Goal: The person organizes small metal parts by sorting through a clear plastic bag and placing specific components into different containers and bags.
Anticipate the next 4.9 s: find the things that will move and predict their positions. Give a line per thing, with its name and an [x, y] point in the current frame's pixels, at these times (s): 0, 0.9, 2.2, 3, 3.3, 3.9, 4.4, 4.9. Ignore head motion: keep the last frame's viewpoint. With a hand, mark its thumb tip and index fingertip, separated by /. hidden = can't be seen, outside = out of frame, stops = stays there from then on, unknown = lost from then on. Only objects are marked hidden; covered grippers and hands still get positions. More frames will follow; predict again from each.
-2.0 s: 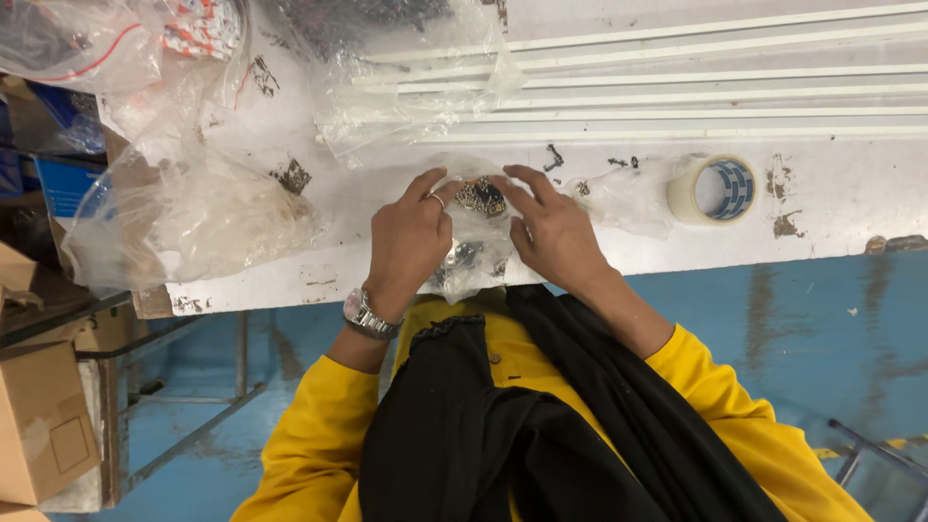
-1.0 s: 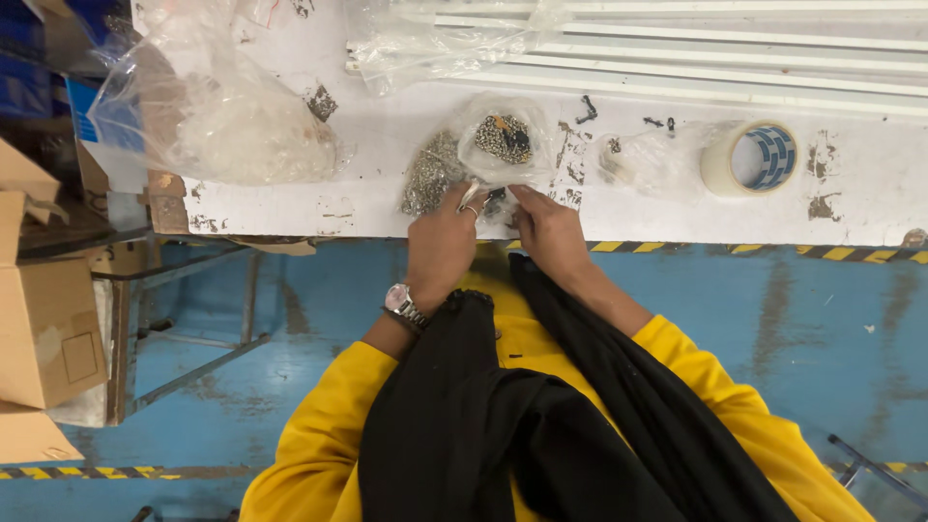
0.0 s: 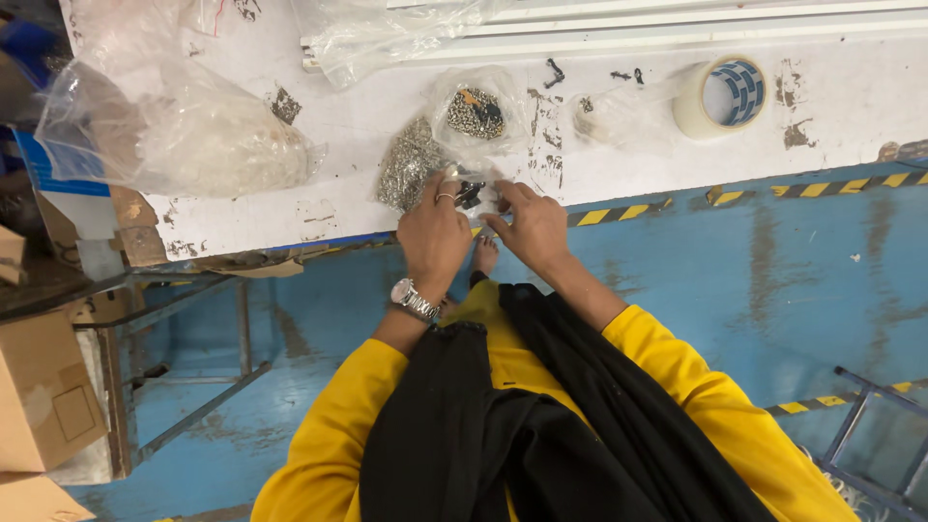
clear bag of silver metal parts: [426, 171] [422, 168] [430, 180] [417, 169] [415, 165] [408, 166] stops
left hand: [453, 209]/[453, 184] [448, 227]/[447, 189] [419, 206]/[415, 150] [438, 222]/[439, 168] [438, 227]/[440, 173] [420, 228]/[423, 170] [427, 237]/[433, 176] [412, 233]/[426, 178]
right hand: [485, 218]/[496, 183] [502, 238]/[476, 219] [497, 208]/[478, 178] [474, 235]/[445, 215] [446, 221]/[437, 200] [462, 235]/[441, 211] [450, 233]/[426, 209] [444, 226]/[434, 206]

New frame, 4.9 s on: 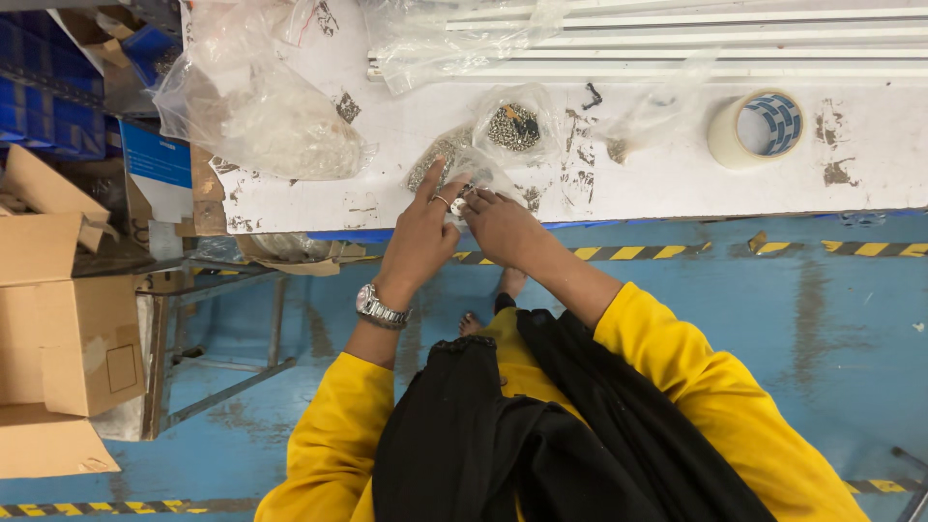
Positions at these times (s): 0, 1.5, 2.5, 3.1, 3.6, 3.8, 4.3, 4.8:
left hand: [443, 225]/[463, 176] [409, 207]/[407, 184] stops
right hand: [473, 228]/[466, 208] [467, 214]/[450, 186] [449, 205]/[451, 181] [451, 215]/[445, 168] [439, 212]/[433, 161] [434, 207]/[425, 170] [453, 217]/[435, 185] [474, 229]/[461, 192]

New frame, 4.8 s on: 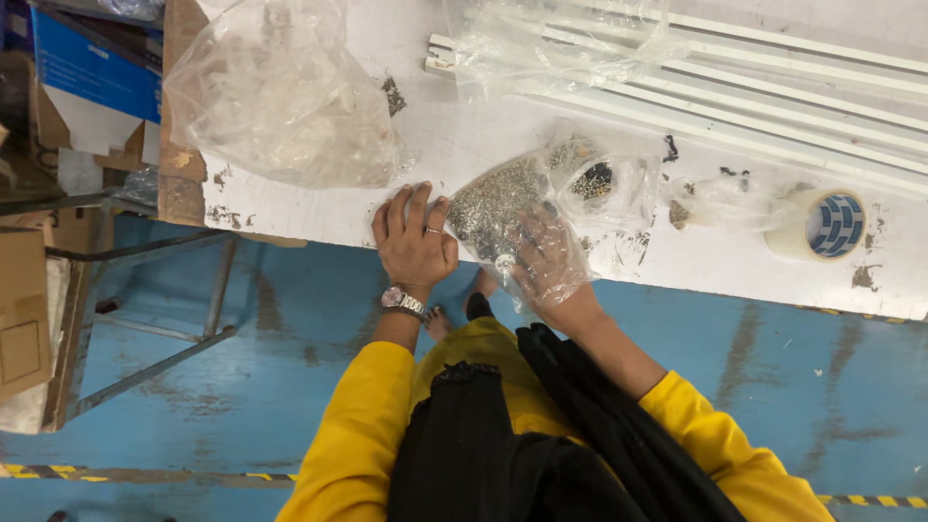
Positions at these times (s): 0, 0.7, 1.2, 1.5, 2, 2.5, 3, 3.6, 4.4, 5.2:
clear bag of silver metal parts: [502, 212] [503, 211] [510, 203] [507, 202] [511, 200] [479, 169] [498, 183] [467, 174] [467, 172] [460, 291]
small clear bag of metal beads and black pieces: [590, 181] [590, 181] [590, 181] [590, 181] [588, 164] [578, 149] [540, 162] [514, 187] [522, 177] hidden
left hand: [441, 232]/[441, 199] [440, 231]/[442, 197] [518, 323]/[541, 303] [535, 273]/[546, 256] [511, 247]/[508, 243] [444, 134]/[450, 149] [525, 228]/[525, 146] [510, 209]/[492, 185] [533, 210]/[507, 186] [457, 264]/[476, 234]
right hand: [515, 268]/[512, 227] [525, 289]/[521, 244] [622, 279]/[644, 256] [633, 244]/[655, 198] [600, 203]/[596, 162] [596, 184]/[592, 154] [547, 192]/[552, 171] [636, 233]/[671, 207] [618, 246]/[651, 211] [587, 285]/[655, 271]

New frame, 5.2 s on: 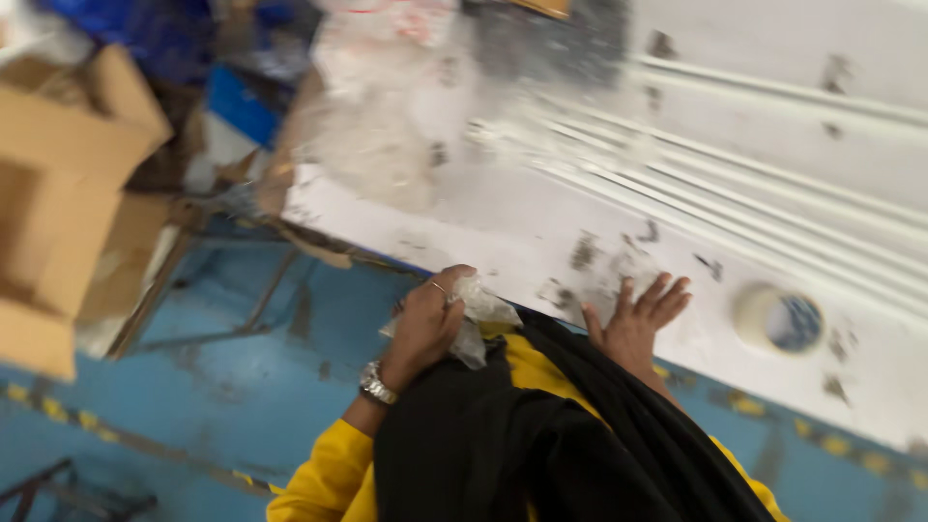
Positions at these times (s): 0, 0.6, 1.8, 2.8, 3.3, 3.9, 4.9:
clear bag of silver metal parts: [461, 319] [330, 356] [198, 258] [276, 199] [308, 203] [325, 215] [327, 219]
large clear plastic bag of packets: [371, 148] [371, 148] [231, 187] [312, 124] [358, 142] [447, 157] [490, 183]
left hand: [457, 299]/[469, 273] [341, 348]/[326, 355] [282, 269]/[327, 235] [329, 211]/[351, 193] [345, 213]/[361, 202] [327, 208]/[362, 175] [329, 209]/[350, 184]
right hand: [581, 303]/[630, 280] [454, 300]/[476, 260] [375, 293]/[345, 282] [431, 171]/[405, 155] [465, 238]/[436, 234] [567, 189]/[544, 155] [576, 180]/[573, 165]

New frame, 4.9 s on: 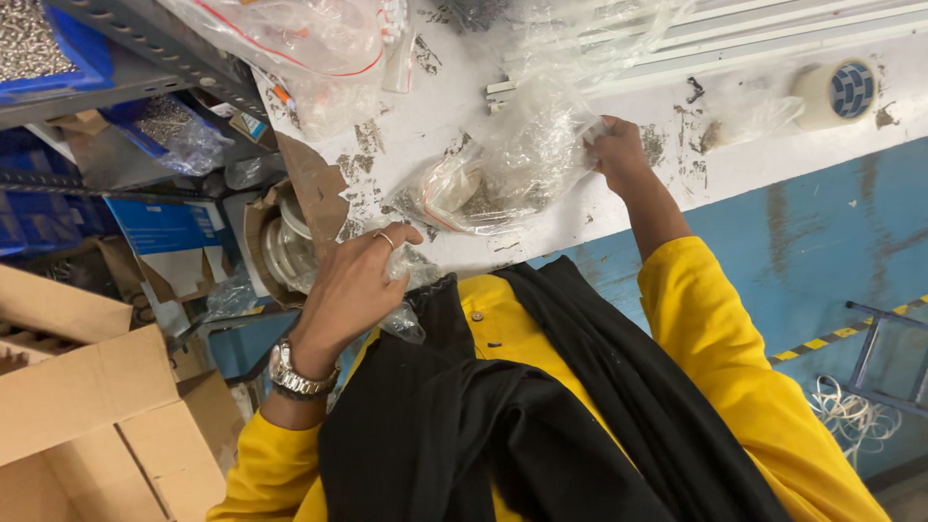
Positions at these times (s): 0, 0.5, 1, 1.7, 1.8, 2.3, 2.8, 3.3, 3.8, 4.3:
clear bag of silver metal parts: [403, 283] [389, 292] [362, 255] [371, 274] [364, 265] [380, 203] [392, 198] [377, 205] [366, 211] [368, 205]
large clear plastic bag of packets: [515, 171] [521, 166] [529, 165] [530, 186] [527, 185] [538, 167] [550, 172] [520, 215] [515, 225] [521, 220]
left hand: [402, 271]/[414, 234] [393, 269]/[401, 237] [441, 224]/[455, 193] [427, 235]/[409, 195] [441, 241]/[435, 201] [427, 229]/[434, 214] [436, 232]/[446, 200] [424, 248]/[433, 219] [409, 254]/[416, 232] [421, 244]/[424, 232]
right hand: [590, 143]/[583, 127] [608, 144]/[599, 124] [613, 143]/[602, 124] [609, 156]/[601, 140] [608, 154]/[598, 141] [609, 146]/[616, 145] [616, 157]/[624, 157] [581, 271]/[573, 265] [564, 277]/[563, 270] [553, 274]/[571, 243]

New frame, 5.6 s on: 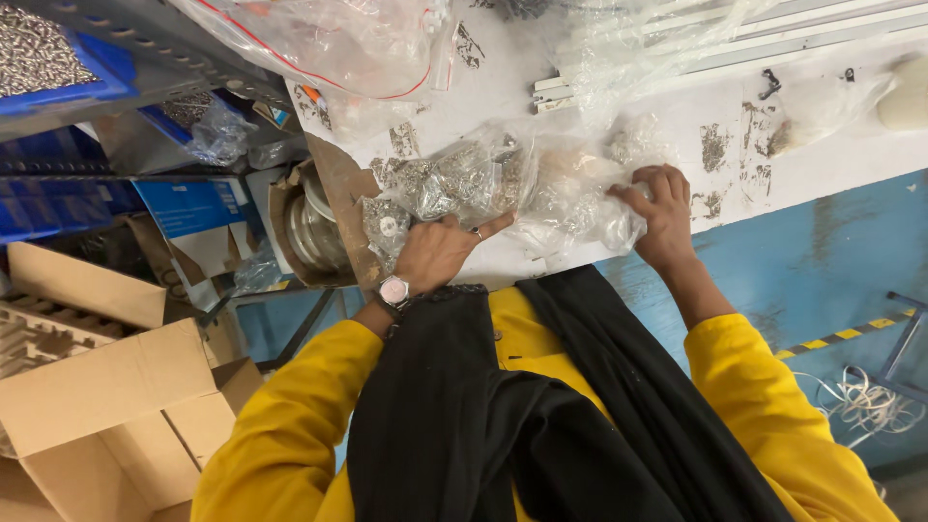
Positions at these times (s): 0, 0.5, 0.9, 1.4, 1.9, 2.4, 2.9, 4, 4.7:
large clear plastic bag of packets: [573, 196] [573, 200] [580, 208] [589, 190] stops
left hand: [476, 242]/[510, 210] [464, 235]/[502, 208] [461, 237]/[500, 213] [441, 240]/[479, 196] [446, 237]/[467, 183] [448, 235]/[470, 188] [449, 236]/[472, 188] [463, 238]/[462, 178] [466, 243]/[465, 182]
right hand: [644, 221]/[611, 192] [659, 225]/[622, 192] [629, 223]/[617, 214] [527, 235]/[507, 212] [525, 235]/[508, 218] [524, 236]/[508, 220] [524, 236]/[510, 221] [558, 236]/[545, 215] [557, 222]/[553, 190]

